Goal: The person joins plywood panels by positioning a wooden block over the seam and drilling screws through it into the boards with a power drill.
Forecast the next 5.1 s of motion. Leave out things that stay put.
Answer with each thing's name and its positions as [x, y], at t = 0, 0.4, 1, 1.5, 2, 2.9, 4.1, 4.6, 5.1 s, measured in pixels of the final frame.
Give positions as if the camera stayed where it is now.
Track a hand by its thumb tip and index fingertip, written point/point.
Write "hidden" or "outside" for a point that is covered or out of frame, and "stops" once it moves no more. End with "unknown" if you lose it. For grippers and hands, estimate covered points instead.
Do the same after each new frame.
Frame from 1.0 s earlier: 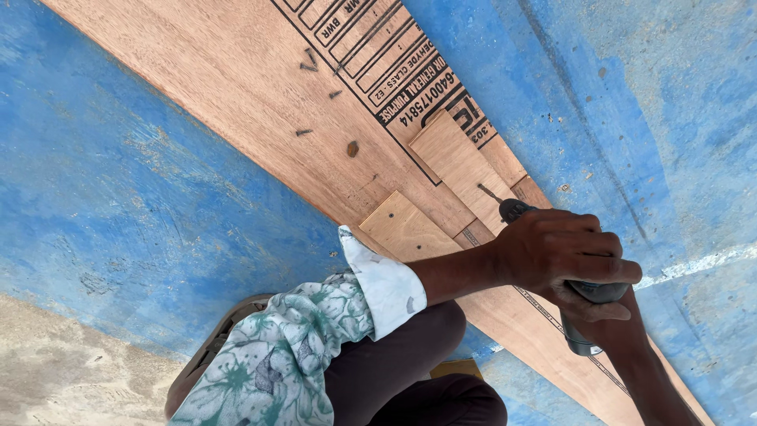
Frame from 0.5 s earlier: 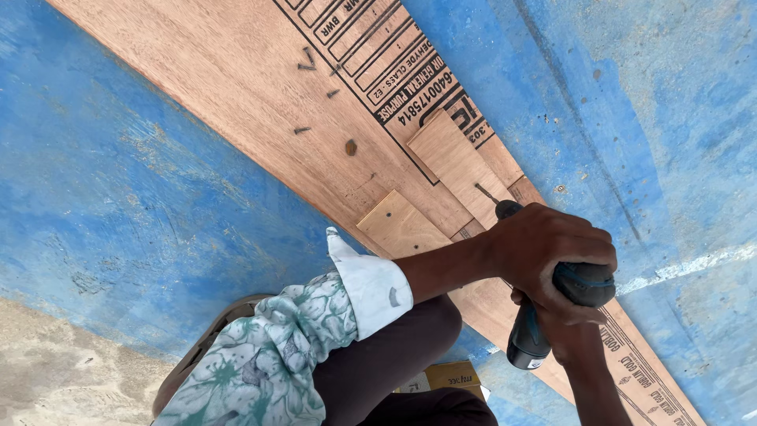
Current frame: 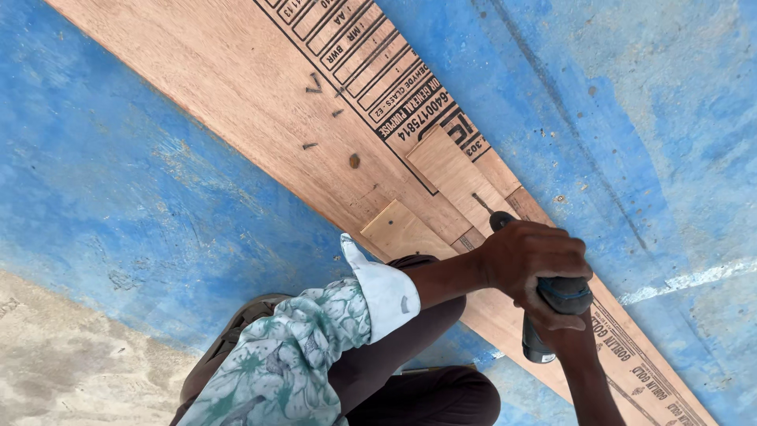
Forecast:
teal cordless drill: [549, 282] [532, 272] [486, 316] [388, 343] [339, 350] [396, 297] [478, 243] [480, 238] [474, 227]
dark metal screw: [312, 90] [312, 90] [312, 90] [331, 148] [348, 200] [412, 156] [428, 153] [428, 153] [424, 147]
left hand: [573, 316]/[573, 268] [558, 316]/[562, 271] [404, 224]/[412, 208] [289, 94]/[283, 87] [340, 214]/[357, 208] [409, 178]/[423, 177] [508, 290]/[506, 231] [505, 283]/[502, 220] [503, 269]/[499, 206]
right hand: [520, 291]/[533, 269] [507, 282]/[512, 275] [456, 308]/[486, 288] [363, 339]/[414, 323] [323, 334]/[360, 330] [374, 294]/[420, 279] [482, 274]/[516, 241] [486, 271]/[515, 236] [474, 261]/[492, 229]

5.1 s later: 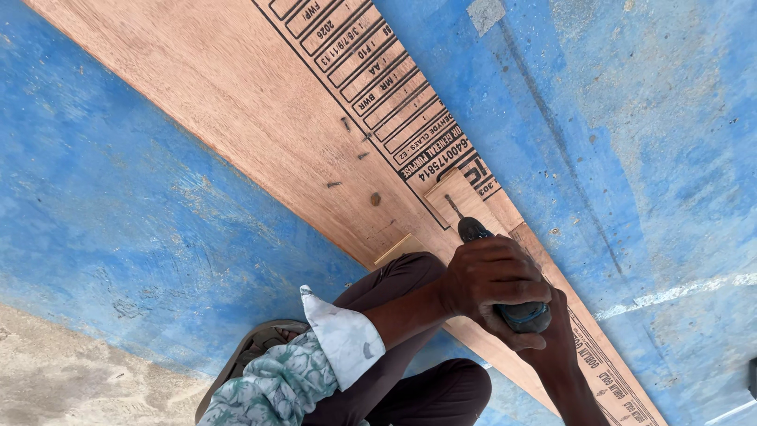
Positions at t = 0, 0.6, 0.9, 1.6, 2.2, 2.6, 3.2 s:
teal cordless drill: [512, 298] [512, 305] [503, 294] outside [432, 420] [362, 385] [368, 411]
small bunch of dark screws: [352, 150] [352, 150] [352, 150] [352, 150] [325, 166] [310, 175] [430, 422]
left hand: [549, 351]/[548, 297] [565, 344]/[572, 310] [535, 333]/[544, 297] [359, 266]/[328, 214] [353, 216]/[373, 207] [316, 202]/[329, 195] outside
right hand: [501, 317]/[518, 289] [485, 284]/[479, 284] [474, 298]/[477, 289] outside [415, 409]/[451, 413] [356, 385]/[383, 375] outside

